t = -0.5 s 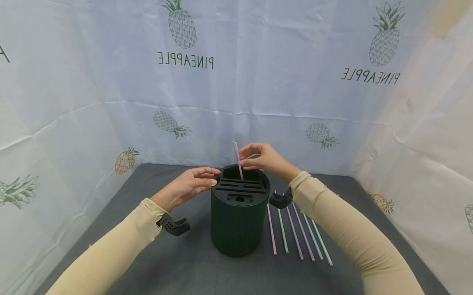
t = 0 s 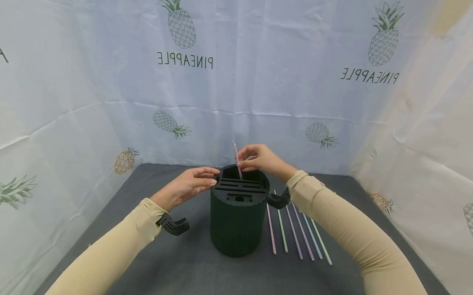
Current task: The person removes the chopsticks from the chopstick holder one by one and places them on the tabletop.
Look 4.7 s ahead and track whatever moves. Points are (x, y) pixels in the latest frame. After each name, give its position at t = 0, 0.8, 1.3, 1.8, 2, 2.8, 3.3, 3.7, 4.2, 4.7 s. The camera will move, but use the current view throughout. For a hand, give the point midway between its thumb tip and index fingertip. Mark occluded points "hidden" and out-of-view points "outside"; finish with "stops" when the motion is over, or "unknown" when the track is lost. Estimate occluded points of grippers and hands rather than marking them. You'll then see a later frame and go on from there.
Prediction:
pink chopstick: (239, 167) (278, 131) (318, 150) (328, 197) (329, 208) (324, 227) stops
right hand: (237, 164) (293, 107) (329, 127) (331, 174) (328, 185) (318, 206) (315, 210) (315, 210) (314, 180) (277, 141)

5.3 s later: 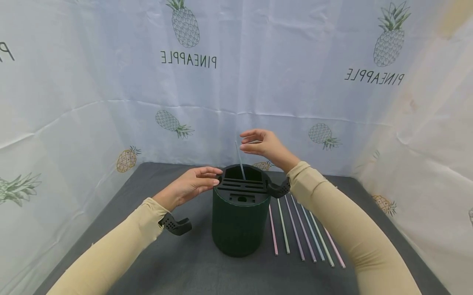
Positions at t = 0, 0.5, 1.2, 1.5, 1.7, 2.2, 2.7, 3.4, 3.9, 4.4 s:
light blue chopstick: (242, 166) (242, 167) (257, 145) (290, 133) (315, 138) (342, 187) (343, 218) (338, 234) (339, 238) (339, 238)
right hand: (240, 142) (234, 154) (264, 121) (309, 100) (336, 104) (349, 157) (339, 188) (329, 208) (328, 212) (327, 214)

